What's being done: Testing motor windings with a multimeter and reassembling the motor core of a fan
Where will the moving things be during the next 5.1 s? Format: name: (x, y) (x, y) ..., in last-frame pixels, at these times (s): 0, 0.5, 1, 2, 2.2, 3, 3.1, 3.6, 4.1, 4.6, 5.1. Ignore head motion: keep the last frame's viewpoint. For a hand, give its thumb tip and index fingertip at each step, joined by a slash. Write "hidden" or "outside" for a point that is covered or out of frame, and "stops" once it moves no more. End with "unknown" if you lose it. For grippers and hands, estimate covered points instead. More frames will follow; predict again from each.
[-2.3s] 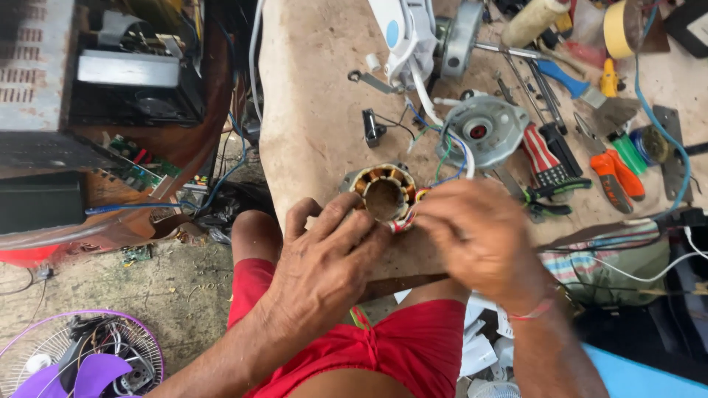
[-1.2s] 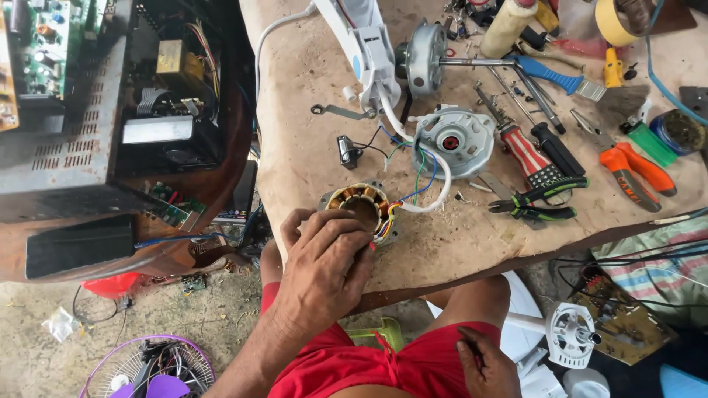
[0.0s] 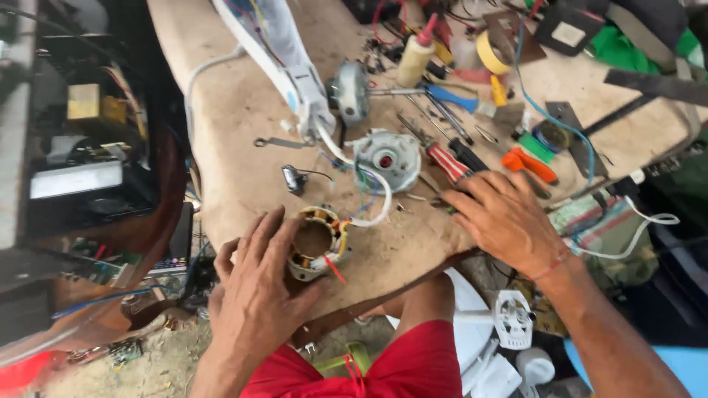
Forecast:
motor stator with copper windings: (315, 241) (325, 248) (326, 252) (326, 254) (330, 252) (333, 254) (333, 256) (331, 271) (321, 277) stops
green and black cutting pliers: (448, 201) (497, 239) (399, 270) (394, 271) (421, 241) (500, 157) stops
red zip tie tail: (334, 269) (373, 239) (370, 248) (370, 238) (364, 228) (371, 226) (371, 226) (479, 231) stops
left hand: (331, 281)/(304, 213) (358, 273)/(310, 231) (365, 265)/(313, 244) (361, 267)/(312, 242) (355, 276)/(307, 234) (367, 271)/(308, 231) (366, 274)/(307, 232) (357, 302)/(303, 248) (347, 312)/(293, 255) (318, 267)/(305, 216) (356, 181)/(356, 166)
right hand: (458, 212)/(447, 190) (531, 238)/(495, 202) (391, 283)/(389, 242) (394, 282)/(380, 248) (408, 245)/(411, 220) (368, 240)/(379, 220) (368, 235)/(378, 220) (487, 202)/(493, 178) (408, 157)/(405, 127) (414, 158)/(406, 132) (424, 159)/(415, 136)

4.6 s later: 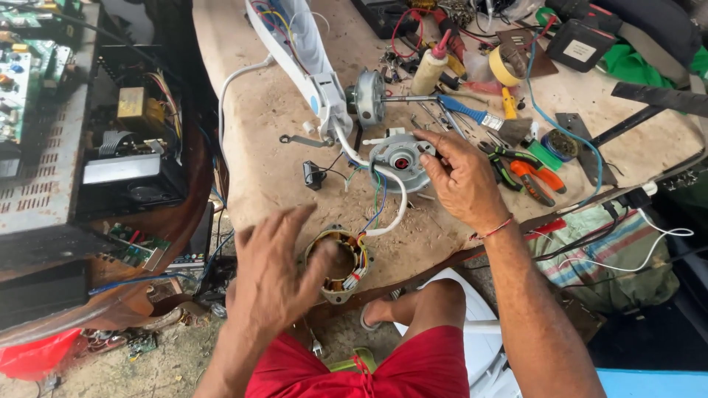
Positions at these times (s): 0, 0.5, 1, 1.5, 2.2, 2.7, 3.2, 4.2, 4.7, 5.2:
rear motor cover with white gearbox: (400, 161) (405, 163) (405, 164) (405, 172) (414, 196) (405, 195) (399, 203) (395, 206) (393, 204) (381, 217)
left hand: (332, 246)/(321, 204) (368, 177)/(369, 165) (354, 150)/(350, 165) (349, 151)/(349, 163) (356, 173)/(355, 168) (352, 172)/(349, 183) (337, 163)/(336, 170) (360, 184)/(347, 186) (360, 174)/(349, 182) (354, 173)/(347, 182)
right hand: (422, 156)/(415, 133) (431, 157)/(423, 136) (430, 167)/(422, 145) (420, 190)/(413, 167) (423, 215)/(426, 190) (423, 201)/(423, 176) (407, 220)/(406, 194) (393, 232)/(397, 208) (393, 224)/(396, 200) (373, 244)/(378, 223)

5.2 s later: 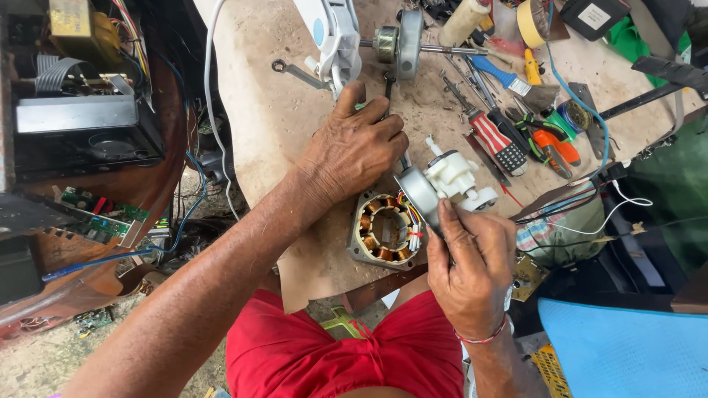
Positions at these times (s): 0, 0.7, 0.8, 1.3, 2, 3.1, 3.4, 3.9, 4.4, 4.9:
motor stator with copper windings: (387, 230) (387, 230) (387, 230) (390, 229) (410, 221) (420, 225) (418, 221) (411, 205) (392, 190) (348, 195)
rear motor cover with white gearbox: (437, 190) (430, 189) (436, 185) (436, 168) (449, 176) (447, 189) (450, 189) (434, 172) (414, 148) (383, 168)
left hand: (396, 135)/(385, 145) (355, 195)/(368, 148) (399, 263)/(358, 184) (417, 271)/(359, 198) (434, 260)/(387, 189) (451, 255)/(398, 191) (442, 254)/(394, 182) (433, 224)/(376, 155) (389, 187)/(358, 130) (295, 178)/(329, 133)
right hand: (431, 221)/(448, 199) (426, 228)/(458, 201) (435, 224)/(490, 190) (459, 196)/(481, 151) (460, 206)/(476, 145) (463, 214)/(466, 164) (467, 219)/(465, 155) (455, 244)/(478, 166) (448, 148)/(422, 73) (400, 208)/(390, 119)

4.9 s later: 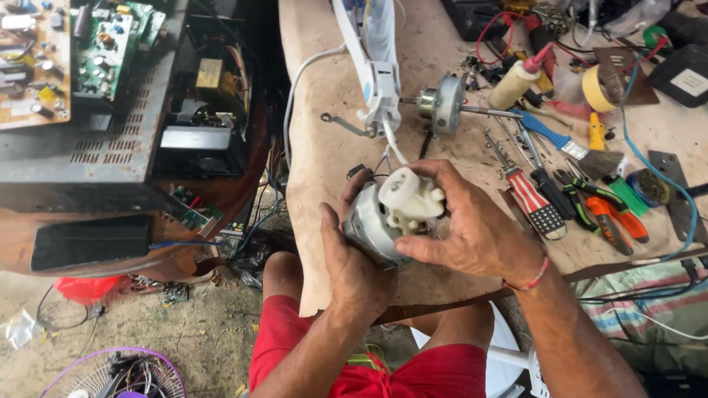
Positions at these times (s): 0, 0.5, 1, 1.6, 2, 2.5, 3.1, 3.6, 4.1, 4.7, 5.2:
motor stator with copper windings: (367, 229) (357, 233) (370, 246) (422, 255) (495, 256) (452, 251) (447, 238) (442, 240) (449, 239) (431, 224) (443, 230)
rear motor cover with white gearbox: (396, 210) (399, 231) (414, 248) (467, 255) (460, 239) (453, 222) (445, 205) (426, 214) (423, 235) (412, 213) (426, 214)
left hand: (323, 207)/(360, 176) (325, 225)/(366, 190) (341, 246)/(380, 200) (461, 285)/(433, 202) (523, 286)/(546, 194) (450, 284)/(568, 235) (460, 256)/(454, 201) (445, 250)/(432, 197) (467, 284)/(425, 208) (438, 252)/(423, 199) (442, 258)/(436, 188)
right hand: (400, 247)/(406, 171) (405, 279)/(404, 192) (413, 299)/(416, 213) (451, 299)/(467, 206) (521, 263)/(503, 190) (463, 259)/(456, 227) (442, 269)/(440, 238) (442, 285)/(483, 205) (431, 289)/(467, 219) (415, 282)/(466, 208) (556, 153)/(555, 132)

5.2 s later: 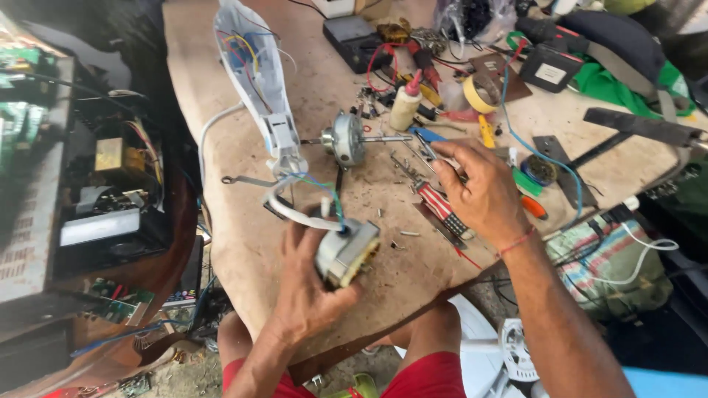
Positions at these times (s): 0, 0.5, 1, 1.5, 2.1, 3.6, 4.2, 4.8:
motor stator with copper windings: (354, 256) (349, 251) (336, 244) (333, 250) (358, 258) (359, 256) (358, 261) (338, 246)
rear motor cover with white gearbox: (335, 245) (328, 243) (314, 236) (315, 239) (337, 252) (335, 251) (337, 252) (320, 235)
oil bottle with red nozzle: (405, 106) (405, 103) (405, 90) (319, 97) (300, 97) (299, 88) (323, 63) (326, 67)
left hand: (358, 284)/(341, 219) (352, 274)/(337, 216) (343, 261)/(330, 216) (339, 265)/(326, 217) (346, 260)/(341, 231) (345, 257)/(343, 229) (347, 261)/(346, 230) (343, 267)/(329, 213)
right hand: (436, 163)/(433, 144) (407, 105)/(414, 87) (394, 105)/(402, 81) (335, 93)/(311, 94) (303, 92)/(299, 101) (301, 83)/(296, 97) (320, 76)/(332, 57) (390, 151)/(383, 135)

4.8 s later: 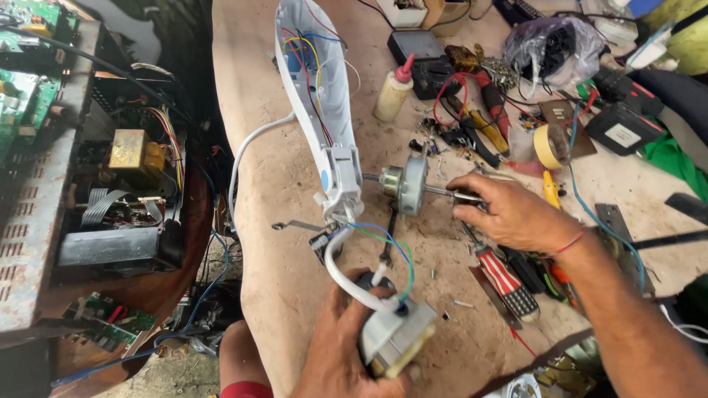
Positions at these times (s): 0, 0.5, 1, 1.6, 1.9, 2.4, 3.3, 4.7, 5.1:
motor stator with copper windings: (405, 343) (399, 333) (382, 335) (400, 364) (400, 362) (401, 355) (377, 339) (390, 329) (400, 343)
rear motor cover with white gearbox: (383, 322) (374, 316) (356, 317) (372, 345) (372, 344) (375, 344) (358, 312) (382, 355) (407, 371)
rotor shaft with metal front cover: (410, 184) (427, 188) (536, 362) outside outside outside (405, 369) (398, 313) (406, 345)
left hand: (413, 378)/(393, 292) (416, 378)/(380, 294) (372, 389)/(364, 275) outside/(375, 299) outside/(376, 298) outside/(379, 297) (337, 347)/(361, 281) (383, 327)/(395, 288) (370, 343)/(403, 291)
right hand: (456, 211)/(447, 188) (465, 208)/(463, 197) outside outside outside outside outside/(466, 353) outside/(467, 382) outside

